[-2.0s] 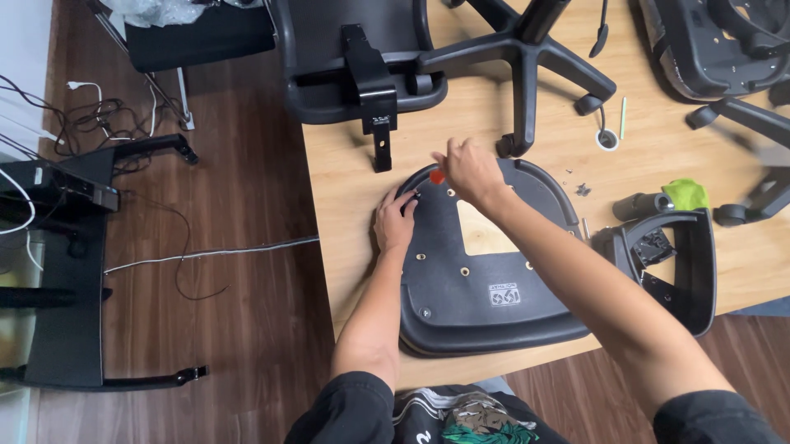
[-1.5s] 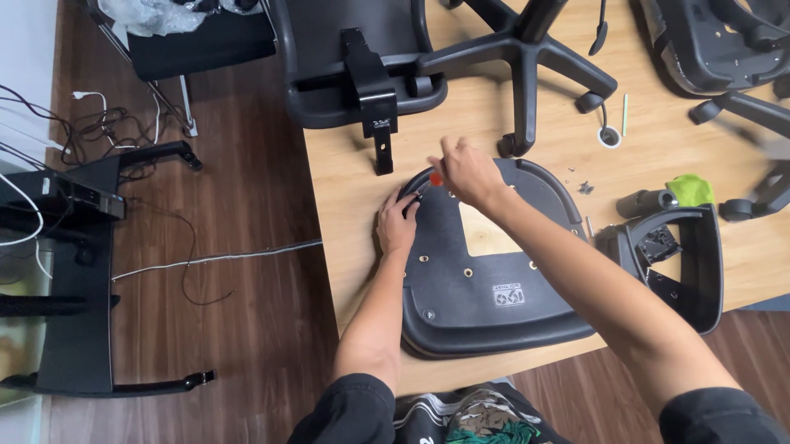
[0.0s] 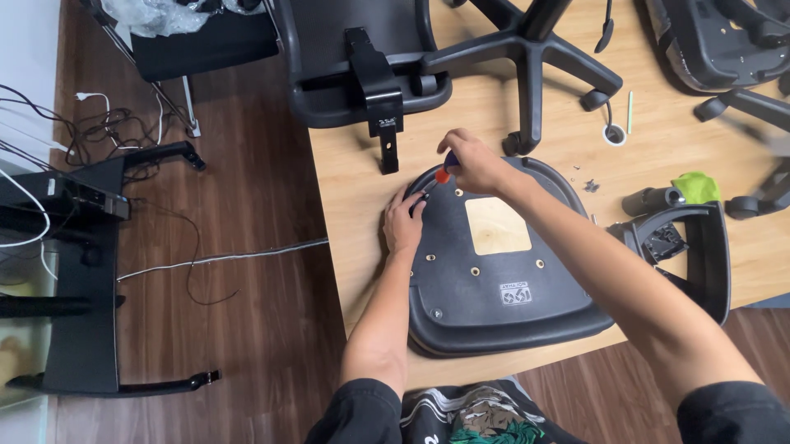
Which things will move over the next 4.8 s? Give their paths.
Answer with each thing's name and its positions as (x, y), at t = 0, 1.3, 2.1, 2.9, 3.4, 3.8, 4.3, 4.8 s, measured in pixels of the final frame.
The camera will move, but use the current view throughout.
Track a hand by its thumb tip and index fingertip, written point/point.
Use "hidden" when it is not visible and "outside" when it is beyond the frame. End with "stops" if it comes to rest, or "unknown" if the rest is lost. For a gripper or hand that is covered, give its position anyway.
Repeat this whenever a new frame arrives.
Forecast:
orange and blue screwdriver: (443, 175) (443, 175) (448, 168) (598, 162) (631, 160) (627, 152) (618, 152) (544, 192)
left hand: (424, 204)/(422, 191) (423, 204)/(420, 192) (433, 190)/(428, 185) (527, 169)/(528, 163) (544, 176)/(545, 172) (544, 173)/(542, 172) (548, 163)/(549, 161) (490, 210)/(489, 208)
right hand: (452, 171)/(442, 151) (454, 175)/(439, 156) (448, 147)/(454, 136) (621, 147)/(624, 145) (657, 146)/(656, 147) (649, 138)/(647, 139) (647, 134)/(645, 135) (566, 168)/(568, 167)

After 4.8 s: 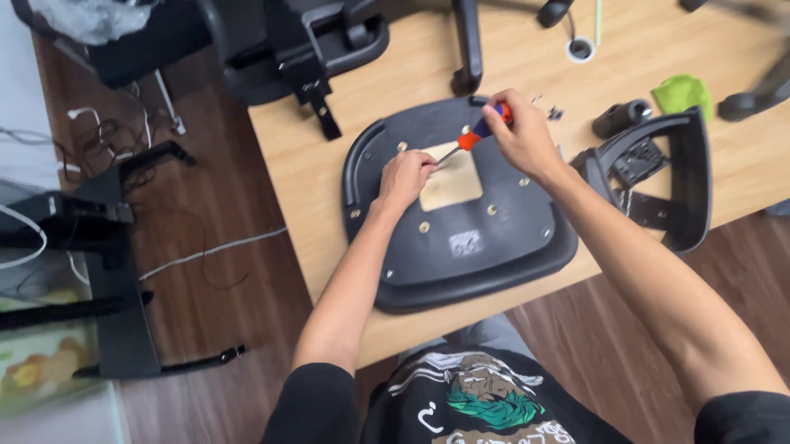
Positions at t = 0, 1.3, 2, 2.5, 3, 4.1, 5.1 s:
orange and blue screwdriver: (470, 139) (386, 270) (363, 273) (350, 280) (356, 276) (356, 278) (366, 273)
left hand: (434, 167)/(434, 164) (389, 257)/(387, 251) (381, 262)/(382, 258) (382, 265)/(376, 263) (385, 265)/(381, 260) stops
right hand: (486, 109)/(492, 107) (383, 263)/(399, 247) (352, 254)/(376, 253) (349, 278)/(353, 259) (349, 265)/(368, 253) (368, 286)/(356, 273) (363, 261)/(374, 251)

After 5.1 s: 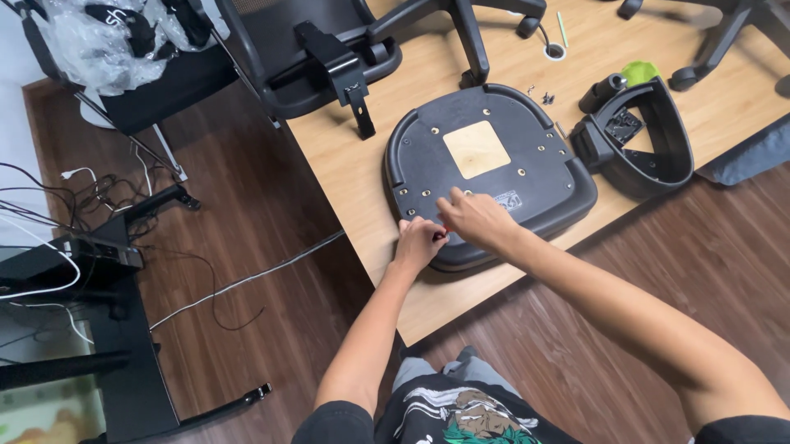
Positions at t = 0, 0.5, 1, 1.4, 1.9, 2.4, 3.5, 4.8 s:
right hand: (441, 218)/(449, 208) (433, 207)/(456, 204) (440, 220)/(455, 205) (461, 226)/(440, 213) (445, 216)/(451, 203) (442, 211)/(463, 208) (444, 231)/(432, 212) (464, 223)/(448, 213)

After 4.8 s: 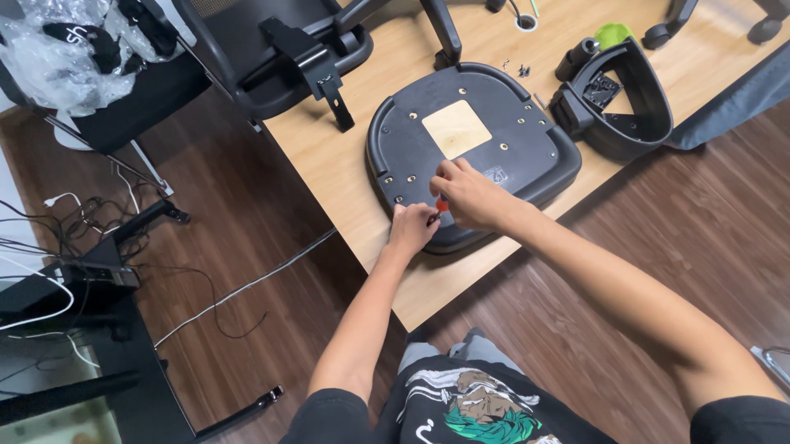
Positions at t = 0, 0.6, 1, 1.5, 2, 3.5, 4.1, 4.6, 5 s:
orange and blue screwdriver: (442, 206) (456, 181) (502, 137) (541, 72) (527, 68) (542, 115) (549, 140) (559, 144) (557, 148)
left hand: (438, 220)/(434, 222) (451, 205)/(448, 201) (471, 170)/(472, 164) (491, 107)/(489, 104) (466, 106)/(468, 112) (511, 165)/(510, 160) (516, 177)/(518, 173) (525, 180)/(528, 177) (523, 181)/(526, 178)
right hand: (454, 204)/(437, 196) (462, 179)/(449, 159) (508, 135)/(514, 112) (549, 70)/(561, 50) (534, 70)/(548, 62) (537, 117)/(542, 96) (546, 137)/(551, 113) (556, 142)/(566, 123) (552, 141)/(568, 129)

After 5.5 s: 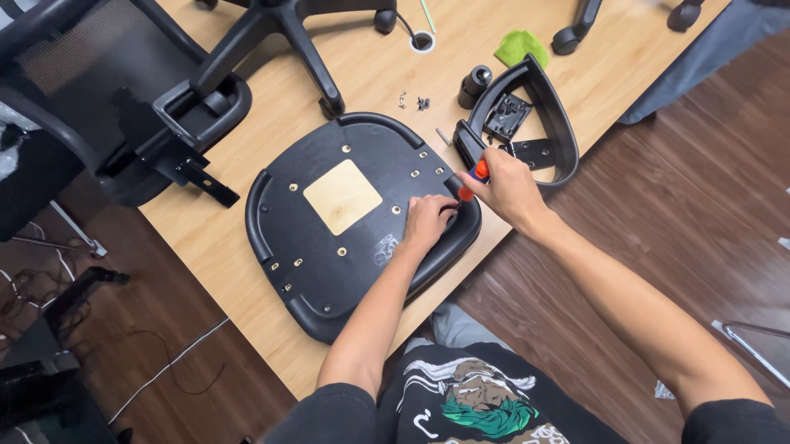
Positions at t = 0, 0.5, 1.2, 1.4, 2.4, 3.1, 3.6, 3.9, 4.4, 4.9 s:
orange and blue screwdriver: (468, 190) (469, 192) (469, 196) (468, 196) (468, 199) (466, 200) (460, 204) (463, 201) (459, 201) (464, 193)
right hand: (459, 176)/(487, 169) (461, 177)/(494, 171) (461, 183)/(491, 179) (459, 184)/(489, 178) (461, 182)/(484, 178) (459, 180)/(482, 181) (466, 203)/(458, 196) (452, 183)/(473, 169) (467, 207)/(452, 193) (463, 188)/(474, 172)

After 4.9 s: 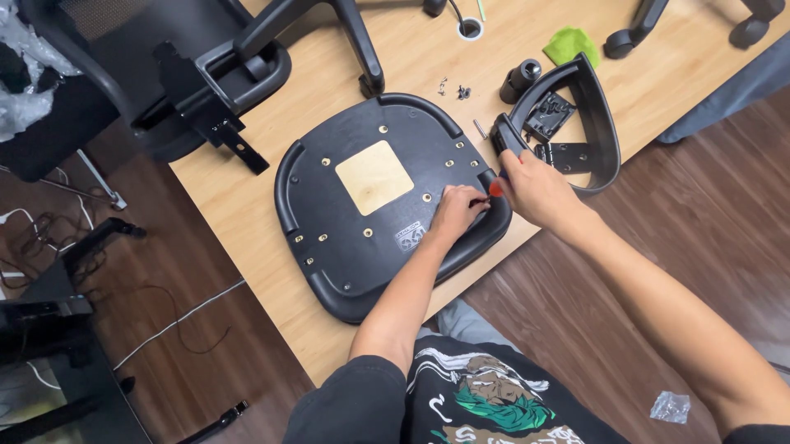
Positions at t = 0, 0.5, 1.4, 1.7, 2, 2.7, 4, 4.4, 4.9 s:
right hand: (496, 184)/(510, 169) (496, 180)/(510, 157) (506, 177)/(515, 168) (502, 189)/(508, 169) (506, 173)/(521, 167) (501, 182)/(508, 169) (515, 189)/(505, 175) (510, 161)/(535, 160) (498, 184)/(503, 155)

